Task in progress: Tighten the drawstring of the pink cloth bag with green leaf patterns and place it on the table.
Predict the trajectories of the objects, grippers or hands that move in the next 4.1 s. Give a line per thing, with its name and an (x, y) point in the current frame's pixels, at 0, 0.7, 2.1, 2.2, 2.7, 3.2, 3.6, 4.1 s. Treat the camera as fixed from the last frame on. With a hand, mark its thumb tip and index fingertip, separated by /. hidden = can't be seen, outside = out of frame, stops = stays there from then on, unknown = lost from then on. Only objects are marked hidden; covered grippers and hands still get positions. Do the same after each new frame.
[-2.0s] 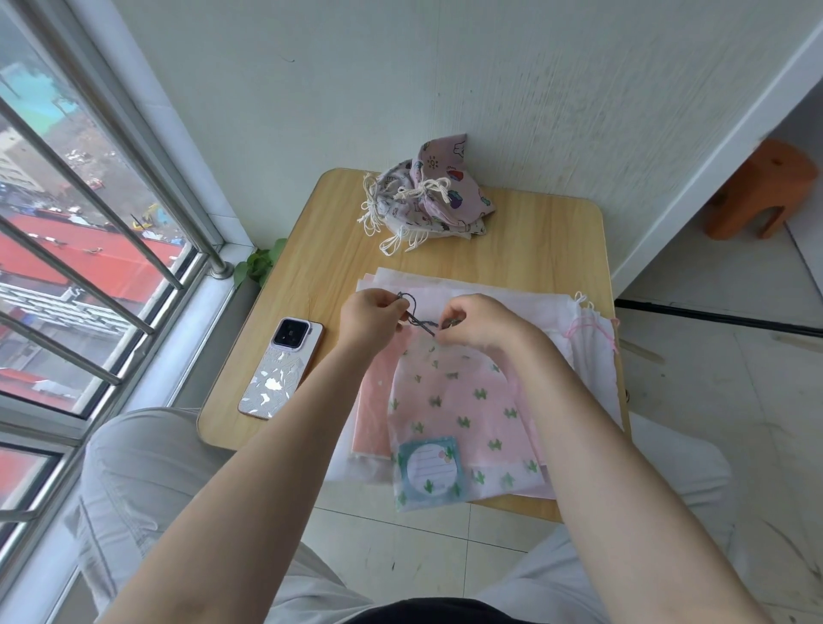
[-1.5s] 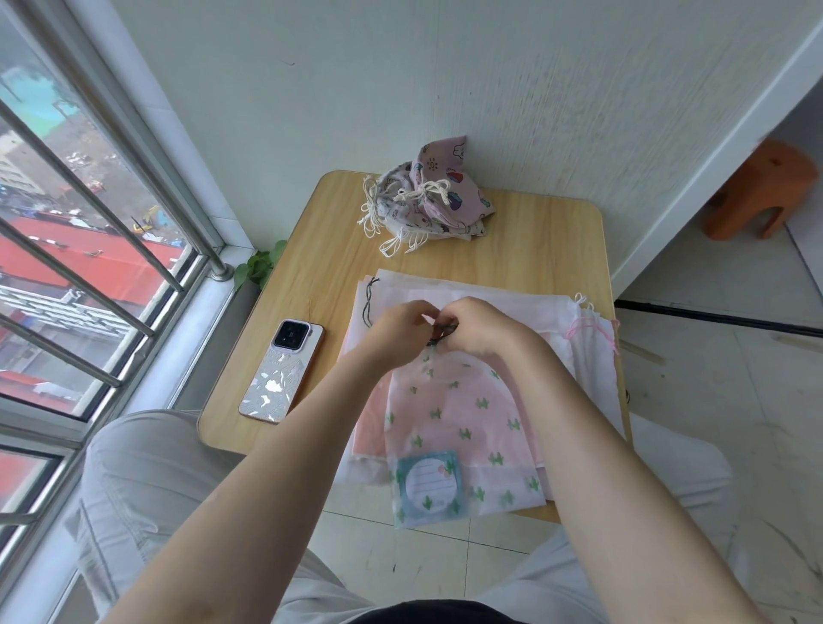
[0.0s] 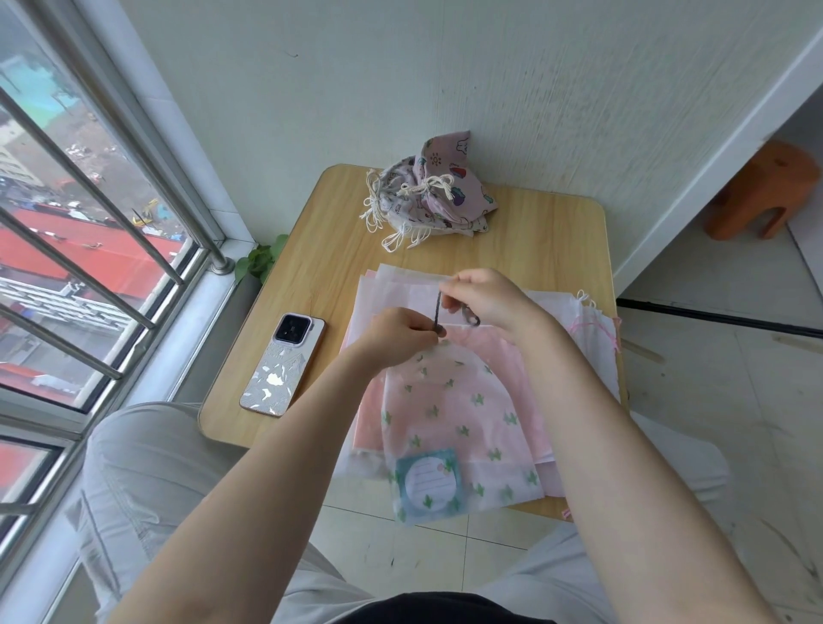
translucent drawstring bag with green leaf print: (457, 425) (464, 428) (461, 410) (461, 410) (459, 402) (461, 403) (454, 405) (450, 403)
left hand: (434, 332)/(444, 334) (423, 314)/(436, 331) (435, 322)/(432, 314) (439, 324)/(433, 324) (428, 310)/(419, 324) (435, 310)/(414, 304) (443, 316)/(441, 313) (424, 305)/(417, 318)
right hand: (442, 287)/(441, 301) (439, 321)/(437, 317) (442, 313)/(441, 308) (442, 311)/(438, 308) (448, 295)/(439, 301) (450, 315)/(446, 322) (449, 314)/(448, 318) (441, 313)/(440, 311)

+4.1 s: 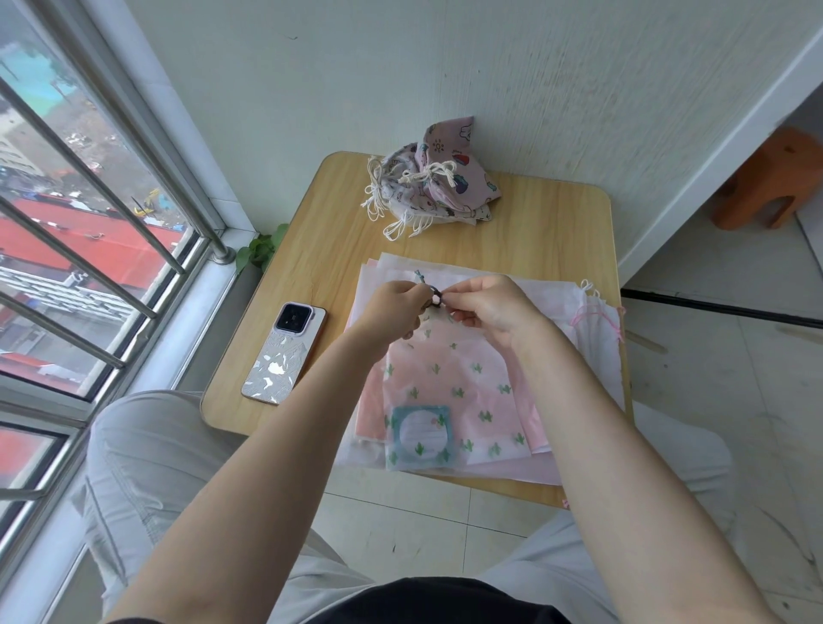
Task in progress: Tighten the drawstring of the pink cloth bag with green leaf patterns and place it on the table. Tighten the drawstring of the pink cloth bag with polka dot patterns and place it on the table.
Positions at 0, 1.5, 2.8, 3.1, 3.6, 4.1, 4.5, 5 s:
translucent drawstring bag with green leaf print: (451, 392) (421, 151) (424, 167) stops
pink polka dot drawstring bag: (373, 396) (373, 396) (447, 404) (445, 374) (468, 431) (462, 434) (412, 415) (431, 416)
left hand: (426, 294)/(419, 307) (384, 165)/(380, 178) (457, 321)/(449, 309) (408, 309)/(411, 317) (394, 312)/(400, 322) (401, 283)/(410, 291) (346, 287)/(351, 289) (331, 291)/(333, 287)
right hand: (443, 302)/(442, 300) (413, 183)/(433, 156) (465, 312)/(456, 312) (482, 270)/(494, 260) (445, 294)/(438, 276) (410, 306)/(408, 297) (448, 290)/(481, 313) (498, 281)/(510, 297)

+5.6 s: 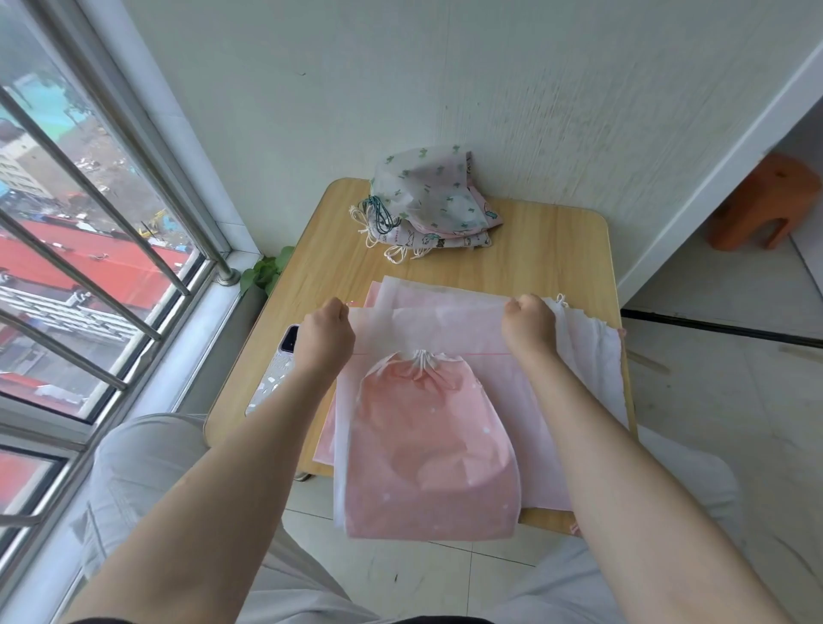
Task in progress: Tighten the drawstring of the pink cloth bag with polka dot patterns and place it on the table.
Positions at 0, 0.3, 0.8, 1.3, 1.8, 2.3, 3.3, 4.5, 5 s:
pink polka dot drawstring bag: (431, 446) (435, 448) (435, 453) (430, 451) (437, 459) (442, 453) (450, 455) (450, 450) (430, 454)
left hand: (331, 313)/(338, 327) (335, 311)/(341, 321) (395, 313)/(371, 354) (415, 309)/(426, 318) (414, 321)/(423, 331) (443, 320)/(448, 334) (416, 308)/(433, 317) (433, 333)/(434, 320) (423, 322)/(425, 313)
right hand: (518, 303)/(518, 319) (499, 298)/(505, 316) (429, 326)/(458, 357) (437, 339)/(444, 347) (446, 318)/(451, 324) (420, 283)/(412, 300) (432, 391)/(429, 401) (455, 329)/(440, 321) (429, 329)/(425, 330)

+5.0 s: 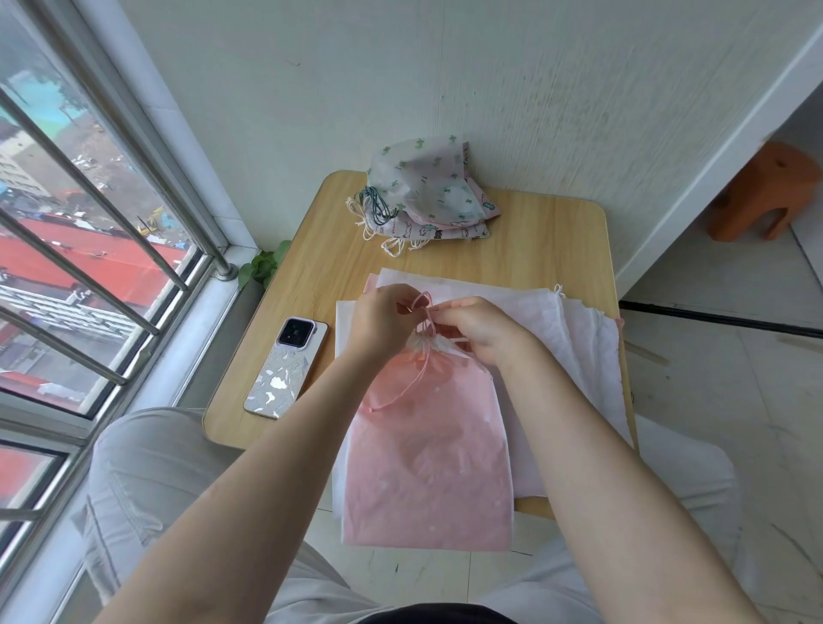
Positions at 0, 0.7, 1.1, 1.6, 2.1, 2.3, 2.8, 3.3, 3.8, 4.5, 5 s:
pink polka dot drawstring bag: (428, 444) (419, 442) (420, 443) (417, 442) (454, 433) (451, 429) (446, 434) (443, 438) (441, 438) (465, 436) (410, 461)
left hand: (421, 313)/(422, 304) (418, 320)/(415, 316) (408, 320)/(409, 314) (396, 321)/(395, 324) (394, 323)/(395, 331) (344, 294)/(342, 284) (414, 318)/(414, 326) (418, 304)/(427, 318) (423, 314)/(420, 332) (412, 307)/(414, 316) (412, 309)/(418, 314)
right hand: (427, 320)/(422, 321) (474, 267)/(491, 285) (454, 303)/(457, 305) (429, 333)/(432, 331) (447, 319)/(443, 324) (452, 316)/(446, 320) (435, 322)/(433, 323) (425, 322)/(431, 324) (437, 313)/(443, 324) (423, 315)/(420, 302) (444, 318)/(443, 315)

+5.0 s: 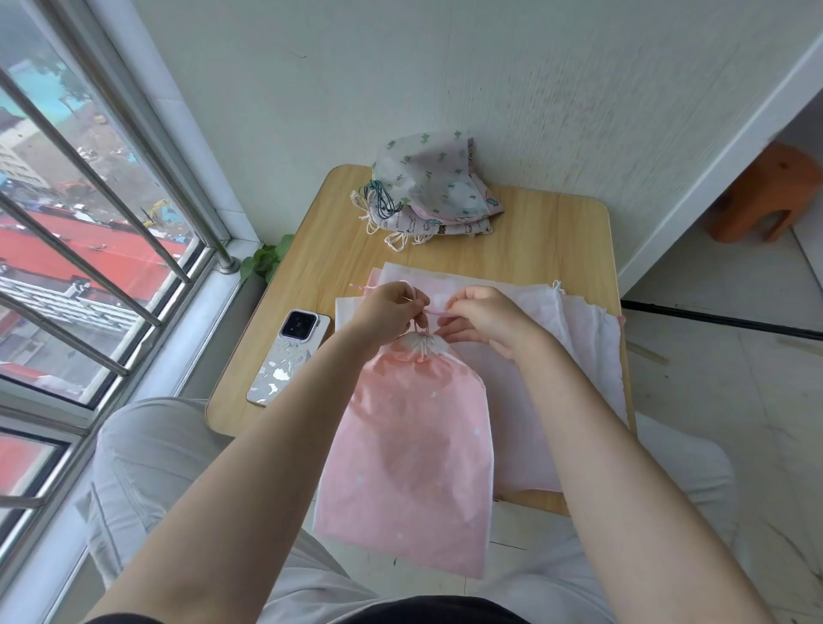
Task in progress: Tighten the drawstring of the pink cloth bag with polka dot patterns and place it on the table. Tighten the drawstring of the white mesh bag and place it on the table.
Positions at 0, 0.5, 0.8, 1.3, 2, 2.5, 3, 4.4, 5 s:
pink polka dot drawstring bag: (411, 453) (412, 444) (415, 441) (415, 436) (412, 431) (411, 429) (405, 416) (491, 212) (491, 212)
white mesh drawstring bag: (346, 311) (346, 311) (346, 311) (346, 311) (346, 311) (346, 311) (346, 311) (435, 384) (424, 391)
left hand: (416, 303)/(421, 308) (429, 304)/(416, 308) (423, 322)/(425, 315) (426, 314)/(424, 308) (426, 308)/(428, 303) (412, 299)/(414, 308) (380, 309)/(370, 326) (424, 251)/(429, 250) (436, 278)/(434, 292)
right hand: (448, 312)/(447, 309) (436, 319)/(440, 308) (432, 311)/(428, 309) (436, 305)/(428, 315) (441, 303)/(432, 309) (440, 311)/(442, 312) (461, 292)/(472, 299) (479, 257)/(468, 266) (478, 275)/(462, 256)

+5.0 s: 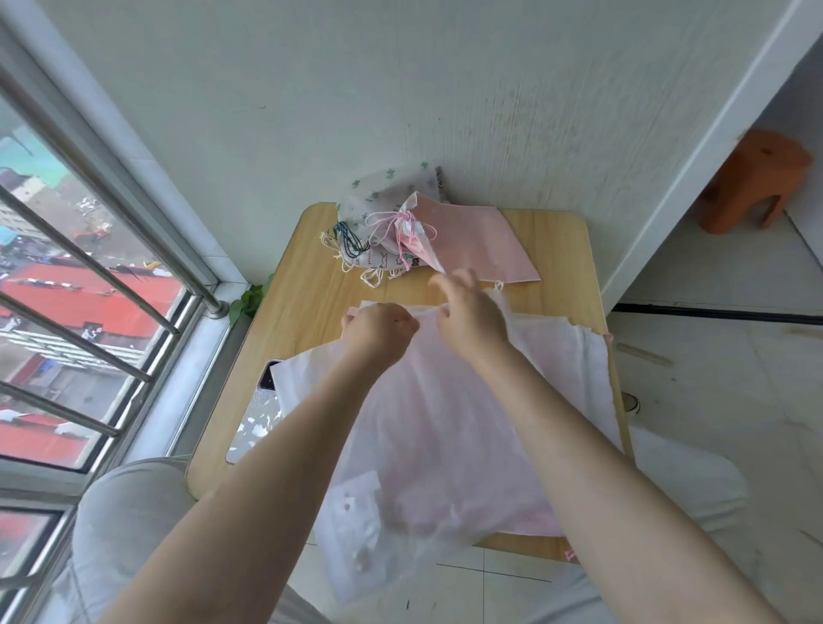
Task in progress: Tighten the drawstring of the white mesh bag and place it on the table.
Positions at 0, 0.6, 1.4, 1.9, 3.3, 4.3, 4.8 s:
white mesh drawstring bag: (405, 437) (403, 435) (381, 452) (391, 452) (394, 470) (405, 474) (388, 467)
left hand: (409, 316)/(410, 329) (368, 347)/(369, 361) (320, 301)/(332, 317) (357, 372)/(351, 391) (313, 347)/(323, 353) (334, 385)/(293, 421) (275, 395)/(267, 407)
right hand: (452, 308)/(434, 290) (445, 321)/(448, 325) (363, 348)/(348, 333) (449, 370)/(449, 349) (505, 334)/(514, 342) (474, 359)/(493, 380) (499, 342)/(511, 366)

